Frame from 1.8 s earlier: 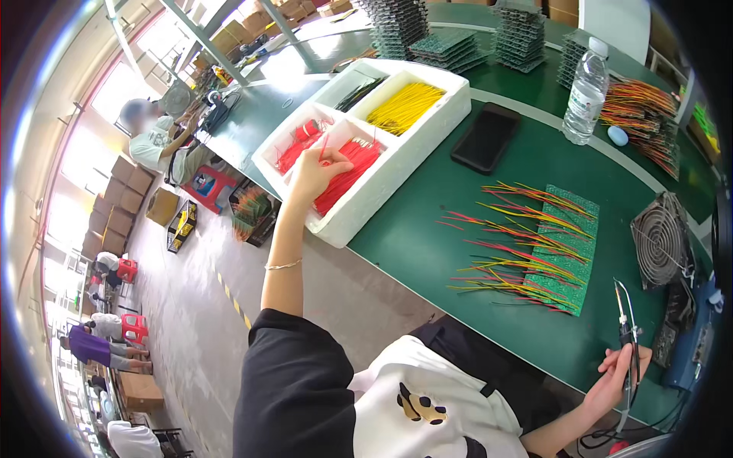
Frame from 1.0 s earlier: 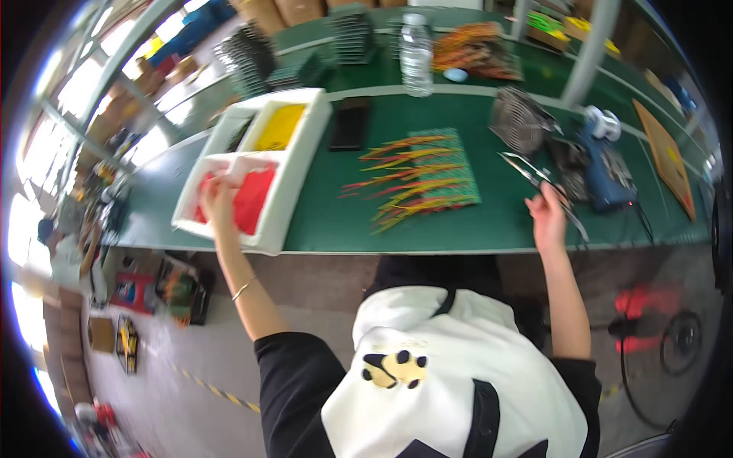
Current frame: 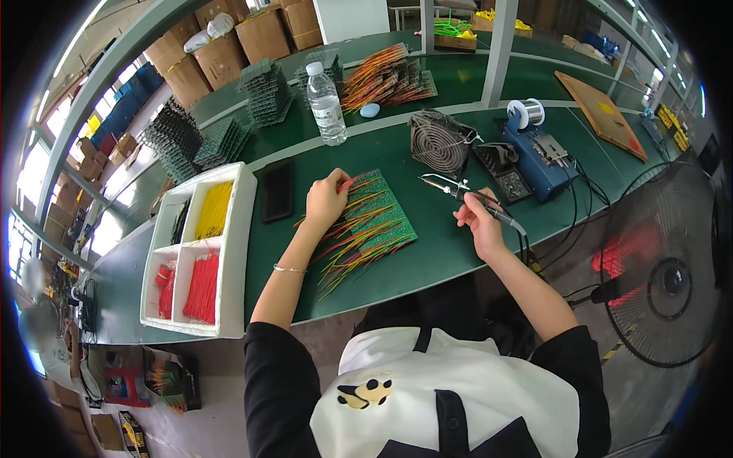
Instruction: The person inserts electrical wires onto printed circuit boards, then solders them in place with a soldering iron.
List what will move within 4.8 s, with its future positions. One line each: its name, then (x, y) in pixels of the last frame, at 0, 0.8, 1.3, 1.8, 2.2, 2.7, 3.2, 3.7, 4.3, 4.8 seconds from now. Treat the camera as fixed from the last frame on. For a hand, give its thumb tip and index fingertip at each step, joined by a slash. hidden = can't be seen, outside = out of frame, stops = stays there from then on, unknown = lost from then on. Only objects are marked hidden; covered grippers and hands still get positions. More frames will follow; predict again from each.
soldering iron: (472, 198) (457, 214) (447, 219) (447, 217) (454, 214) (463, 221) (463, 232) (459, 234) stops
long red wires: (356, 181) (385, 206) (386, 203) (386, 203) (385, 202) (384, 201) (399, 215) stops
left hand: (350, 184)/(347, 182) (371, 212)/(376, 205) (370, 212)/(374, 205) (370, 213)/(374, 205) (369, 212)/(375, 204) (367, 209)/(370, 203) (385, 223)/(390, 217) stops
right hand: (469, 196)/(471, 200) (452, 215)/(460, 217) (443, 219)/(452, 220) (444, 219)/(454, 221) (455, 214)/(461, 219) (465, 222)/(472, 224) (464, 235)/(472, 236) (459, 237)/(469, 237) (458, 238)/(468, 237) (456, 242)/(466, 239)

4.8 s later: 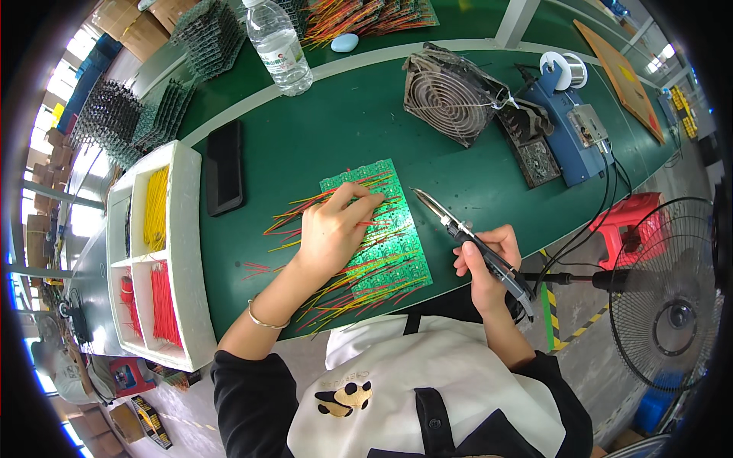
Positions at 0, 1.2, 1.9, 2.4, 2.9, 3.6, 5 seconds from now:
soldering iron: (466, 237) (459, 238) (478, 238) (479, 257) (478, 258) (475, 262) (482, 263)
long red wires: (389, 198) (389, 198) (370, 184) (393, 223) stops
left hand: (364, 210)/(377, 200) (365, 209)/(376, 200) (368, 208)/(367, 192) (374, 235)/(381, 227) (377, 233)/(385, 226) (381, 229)/(385, 224) (375, 235)/(384, 228)
right hand: (464, 246)/(477, 240) (458, 244)/(471, 242) (475, 245)/(487, 242) (478, 263)/(490, 258) (475, 267)/(489, 259) (472, 269)/(485, 262) (482, 267)/(494, 261)

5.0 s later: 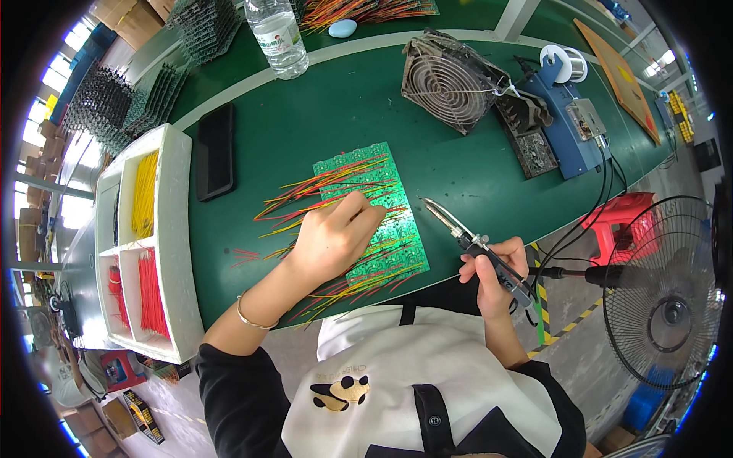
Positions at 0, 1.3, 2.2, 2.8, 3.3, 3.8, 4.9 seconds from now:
soldering iron: (479, 252) (483, 246) (470, 258) (466, 263) (478, 256) (468, 257) (481, 268)
long red wires: (392, 210) (394, 209) (394, 210) (393, 209) (394, 210) (392, 210) (400, 236)
left hand: (370, 221)/(379, 214) (371, 220)/(385, 211) (369, 223)/(383, 211) (369, 223)/(384, 211) (369, 223)/(384, 212) (365, 223)/(380, 210) (380, 244)/(389, 238)
right hand: (479, 256)/(491, 250) (479, 254)/(494, 247) (465, 265)/(480, 257) (459, 268)/(474, 266) (477, 265)/(491, 255) (463, 267)/(479, 257) (483, 277)/(494, 268)

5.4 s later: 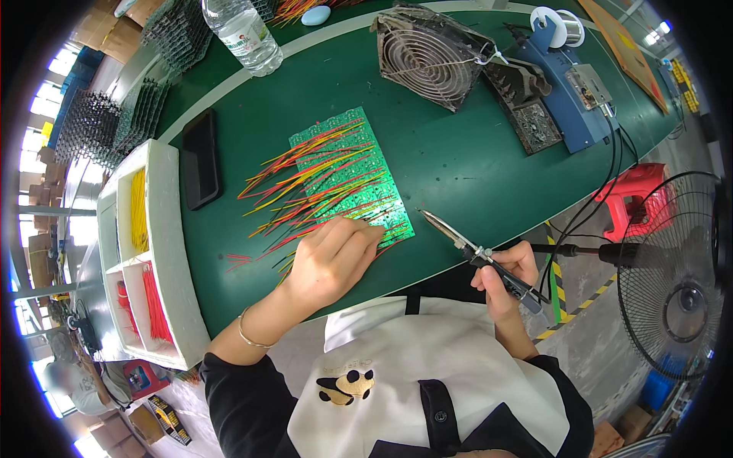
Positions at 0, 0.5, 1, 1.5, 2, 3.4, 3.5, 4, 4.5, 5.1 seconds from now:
soldering iron: (482, 259) (482, 261) (477, 266) (475, 267) (475, 268) (515, 230) (516, 225) (513, 209) (535, 213) (529, 213)
green circuit board with red and yellow wires: (353, 184) (353, 184) (353, 184) (353, 184) (353, 184) (348, 179) (347, 180) outside outside outside
right hand: (482, 271)/(495, 259) (484, 273)/(496, 262) (477, 278)/(493, 267) (475, 279)/(489, 267) (475, 279)/(489, 267) (526, 242)/(532, 233) (526, 236)/(532, 228) (520, 215)/(525, 213) (537, 218)/(543, 217) (530, 225)/(539, 220)

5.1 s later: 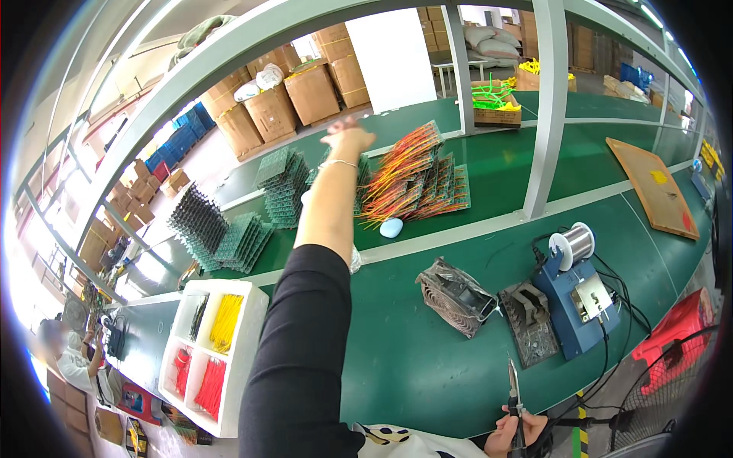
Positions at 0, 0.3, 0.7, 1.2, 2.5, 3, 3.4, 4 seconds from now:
soldering iron: (515, 410) (521, 407) (523, 405) (498, 394) (521, 384) (510, 388) (510, 391) (507, 396)
bare green circuit board: hidden (357, 157) (337, 106) (338, 370) (357, 380) stops
left hand: (378, 138)/(348, 120) (360, 176)/(340, 154) (346, 140)/(308, 113) (366, 404)/(312, 378) (193, 365)/(192, 363) (183, 365)/(182, 363) (236, 387)/(236, 383) (332, 410)/(320, 376)
right hand: (513, 419)/(523, 415) (518, 420)/(526, 419) (523, 412)/(531, 408) (497, 399)/(506, 391) (519, 382)/(524, 384) (508, 389)/(515, 390) (507, 393)/(517, 392) (502, 397)/(512, 396)

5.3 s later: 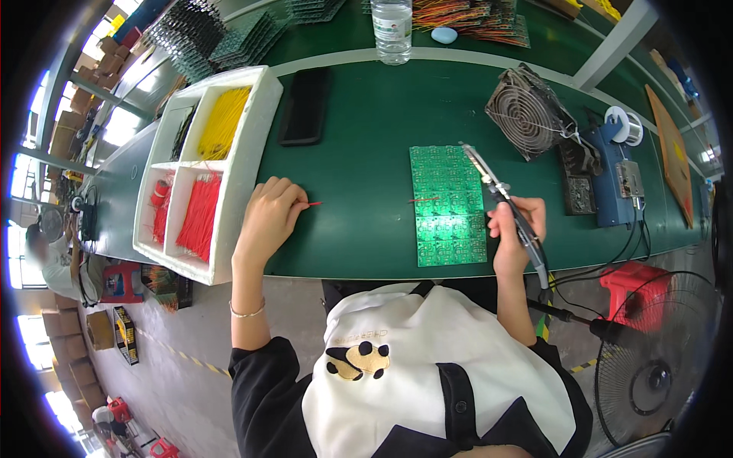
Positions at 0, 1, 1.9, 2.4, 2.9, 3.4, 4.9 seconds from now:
soldering iron: (506, 204) (510, 208) (475, 201) stops
small bunch of short red wires: (312, 204) (421, 199) (402, 175) (398, 171) stops
left hand: (305, 205)/(301, 200) (412, 204)/(412, 201) (390, 176)/(395, 171) (393, 179)/(403, 167) stops
right hand: (501, 205)/(511, 200) (506, 209)/(517, 207) (470, 203)/(480, 207) (470, 207)/(481, 212) stops

